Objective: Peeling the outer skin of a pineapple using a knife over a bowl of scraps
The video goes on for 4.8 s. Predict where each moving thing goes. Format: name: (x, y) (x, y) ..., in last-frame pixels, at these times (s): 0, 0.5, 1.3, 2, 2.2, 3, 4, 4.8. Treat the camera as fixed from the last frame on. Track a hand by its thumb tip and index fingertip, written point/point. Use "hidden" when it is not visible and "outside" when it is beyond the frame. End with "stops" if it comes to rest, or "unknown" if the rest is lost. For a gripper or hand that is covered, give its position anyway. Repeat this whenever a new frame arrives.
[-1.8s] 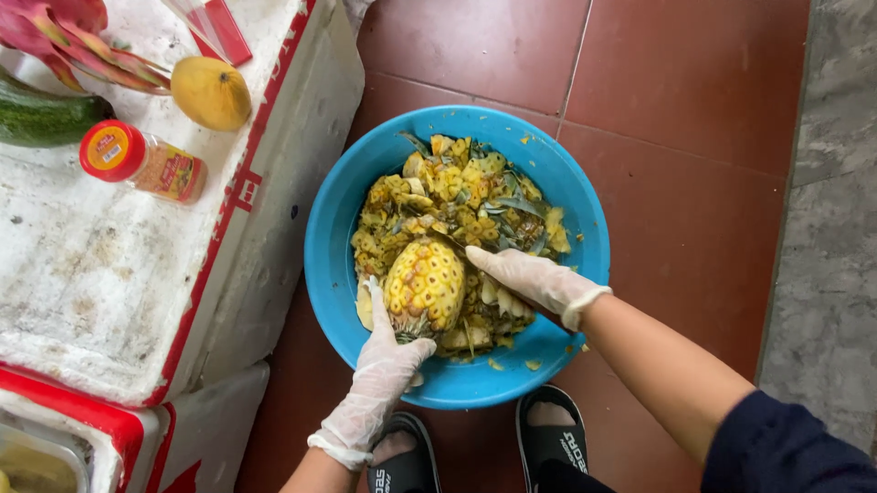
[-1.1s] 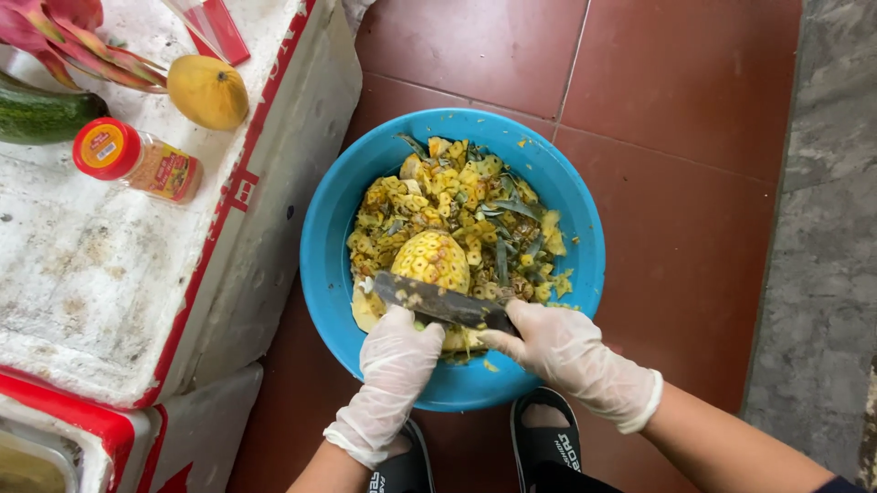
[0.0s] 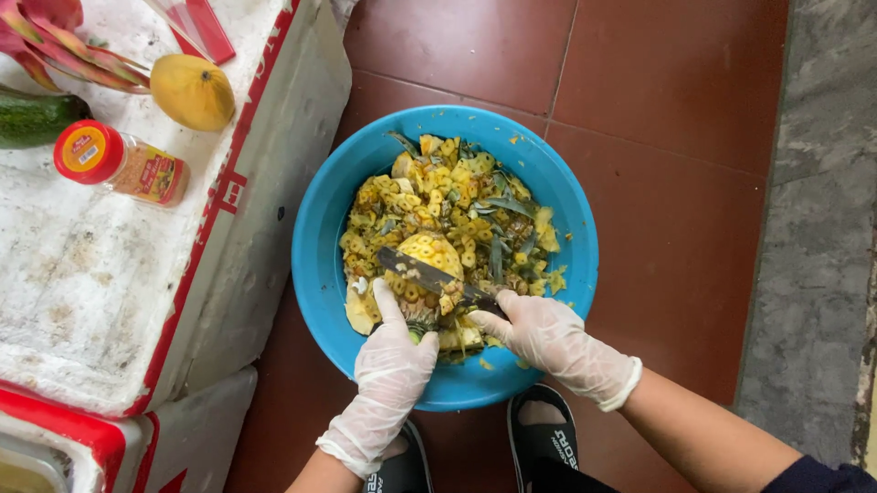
peeled pineapple: (426, 275) (424, 276) (421, 291) (428, 292) (426, 290) (428, 297) (430, 278) (429, 283)
knife with wooden handle: (466, 292) (466, 282) (454, 252) (475, 247) (467, 284) (465, 266) (478, 320) (466, 289)
left hand: (431, 333)/(373, 279) (428, 338)/(372, 282) (426, 355)/(373, 296) (426, 363)/(382, 296) (427, 365)/(386, 295) (429, 367)/(389, 297) (435, 327)/(408, 311) (431, 331)/(388, 307)
right hand: (473, 317)/(500, 308) (470, 303)/(503, 307) (447, 257)/(475, 296) (476, 254)/(500, 302) (478, 300)/(508, 313) (460, 270)/(493, 294) (493, 350)/(529, 342) (482, 310)/(512, 321)

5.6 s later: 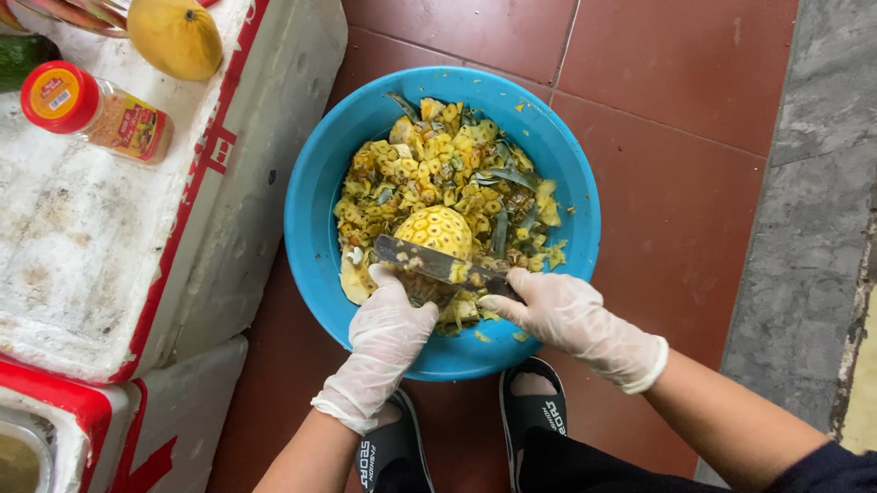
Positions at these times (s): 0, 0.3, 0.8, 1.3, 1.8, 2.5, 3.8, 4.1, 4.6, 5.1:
peeled pineapple: (432, 248) (430, 257) (444, 259) (446, 250) (446, 257) (433, 273) (444, 262) (443, 255) (449, 259) (446, 252)
knife with wooden handle: (471, 275) (466, 221) (472, 255) (481, 277) (479, 277) (467, 242) (483, 271) (493, 309) (484, 247) (495, 295)
left hand: (428, 304)/(369, 270) (433, 314)/(373, 268) (444, 320)/(391, 263) (446, 318)/(393, 265) (448, 326)/(391, 263) (440, 334)/(386, 269) (442, 296)/(425, 296) (451, 319)/(439, 309) (475, 320)/(447, 306) (467, 312)/(444, 304)
right hand: (482, 297)/(519, 302) (476, 237)/(495, 261) (475, 274)/(517, 288) (488, 302)/(529, 305) (484, 298)/(523, 303) (468, 261)/(503, 280) (506, 302)/(522, 307) (511, 339)/(548, 329) (517, 280)/(504, 266) (508, 324)/(546, 319)

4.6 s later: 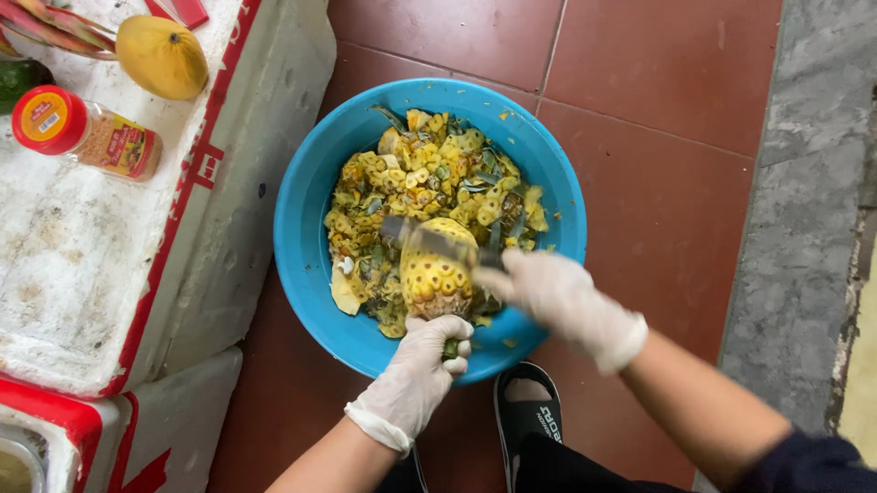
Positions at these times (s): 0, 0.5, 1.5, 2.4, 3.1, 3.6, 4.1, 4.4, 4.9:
peeled pineapple: (438, 268) (438, 261) (441, 281) (439, 276) (436, 280) (435, 283) (418, 292) (372, 286) (383, 276)
knife with wooden handle: (474, 255) (485, 302) (483, 254) (481, 282) (468, 254) (471, 245) (475, 247) (517, 266) (563, 292)
left hand: (466, 328)/(438, 315) (460, 320)/(438, 313) (462, 332)/(430, 316) (458, 331)/(435, 324) (454, 337)/(425, 324) (452, 335)/(432, 329) (419, 352)/(408, 353) (380, 351)/(371, 355) (391, 344)/(380, 349)
right hand: (508, 287)/(494, 274) (498, 331)/(537, 325) (483, 269)/(520, 289) (482, 300)/(520, 305) (472, 270)/(509, 289) (465, 240)/(498, 281) (466, 238)/(497, 288) (525, 271)/(535, 325) (577, 276)/(572, 338)

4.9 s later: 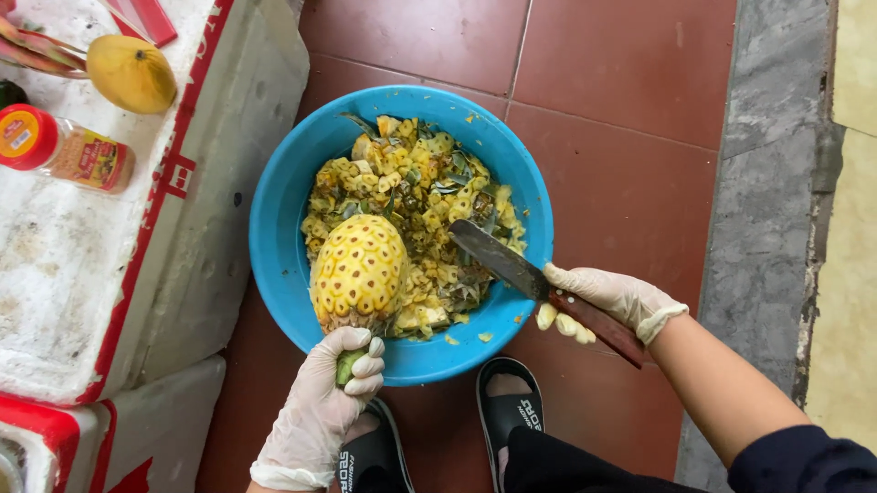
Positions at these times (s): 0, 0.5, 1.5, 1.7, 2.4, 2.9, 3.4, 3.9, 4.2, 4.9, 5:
peeled pineapple: (358, 274) (355, 237) (408, 218) (410, 218) (411, 222) (416, 222) (414, 227) (417, 235) (416, 237) (414, 238) (408, 233)
knife with wooden handle: (533, 282) (656, 370) (461, 267) (458, 263) (461, 244) (448, 236) (443, 220) (447, 213) (440, 203) (464, 203) (492, 216)
left hand: (367, 339)/(357, 345) (357, 318)/(354, 319) (426, 271)/(418, 274) (427, 270)/(419, 271) (433, 272)/(424, 275) (438, 276)/(425, 280) (441, 282)/(430, 284) (435, 292)/(426, 297) (434, 296)/(426, 301) (422, 299)/(420, 304) (417, 293)/(418, 298)
right hand: (545, 266)/(543, 326) (669, 355)/(666, 416) (469, 295)/(510, 286) (466, 292)/(506, 277) (474, 265)/(510, 266) (452, 258)/(501, 262) (449, 241)/(495, 249) (451, 227)/(493, 245) (447, 217)/(489, 239) (459, 179)/(462, 235) (485, 194)/(488, 242)

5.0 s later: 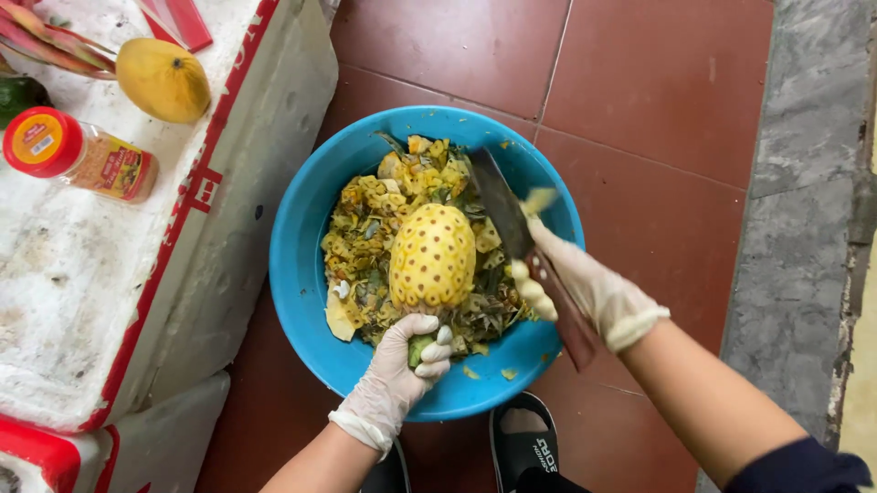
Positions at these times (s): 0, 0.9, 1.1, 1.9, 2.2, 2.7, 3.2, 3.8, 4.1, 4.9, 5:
knife with wooden handle: (523, 249) (487, 258) (477, 286) (466, 244) (480, 253) (466, 228) (506, 238) (467, 253) (473, 290) (460, 240) (454, 232)
left hand: (437, 322)/(438, 327) (446, 312)/(449, 318) (446, 311)/(448, 319) (454, 322)/(447, 326) (447, 324)/(441, 331) (439, 331)/(432, 339) (444, 325)/(402, 283) (460, 316)/(434, 302) (451, 313)/(427, 305) (453, 323)/(422, 303) (452, 324)/(421, 305)
right hand: (518, 226)/(516, 275) (489, 284)/(529, 294) (485, 308)/(527, 313) (469, 261)/(505, 269) (481, 268)/(514, 280) (467, 234)/(495, 272) (513, 243)/(522, 295) (464, 274)/(506, 287) (486, 310)/(526, 314) (457, 256)/(497, 272) (456, 249)/(493, 270)

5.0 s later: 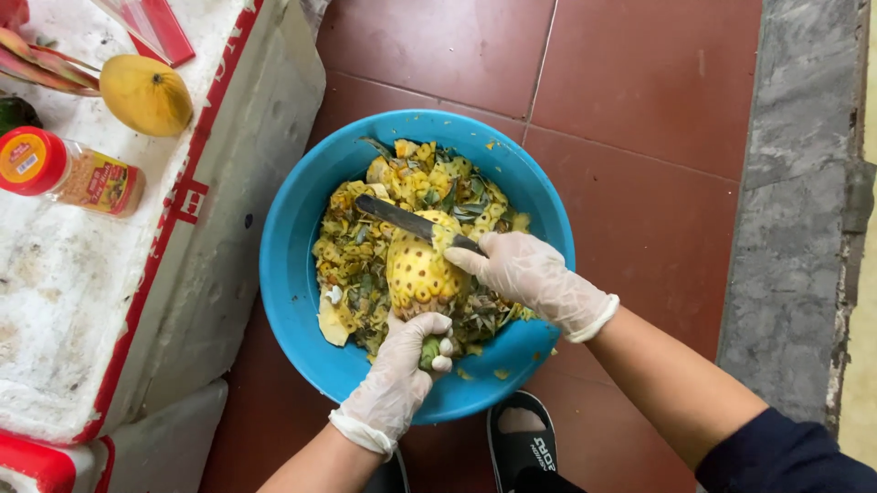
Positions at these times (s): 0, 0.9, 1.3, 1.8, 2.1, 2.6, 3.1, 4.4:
knife with wooden handle: (447, 237) (498, 236) (466, 297) (447, 261) (452, 258) (461, 251) (462, 245) (464, 226)
left hand: (447, 329)/(417, 310) (429, 326)/(423, 322) (434, 303)/(428, 303) (445, 309)/(437, 310) (449, 314)/(437, 313) (446, 325)/(435, 322) (438, 336)/(417, 317) (450, 319)/(440, 317)
right hand: (448, 254)/(487, 273) (483, 226)/(498, 282) (485, 325)/(524, 318) (454, 281)/(496, 291) (456, 278)/(497, 286) (463, 268)/(499, 277) (466, 255)/(495, 281) (468, 240)/(499, 270)

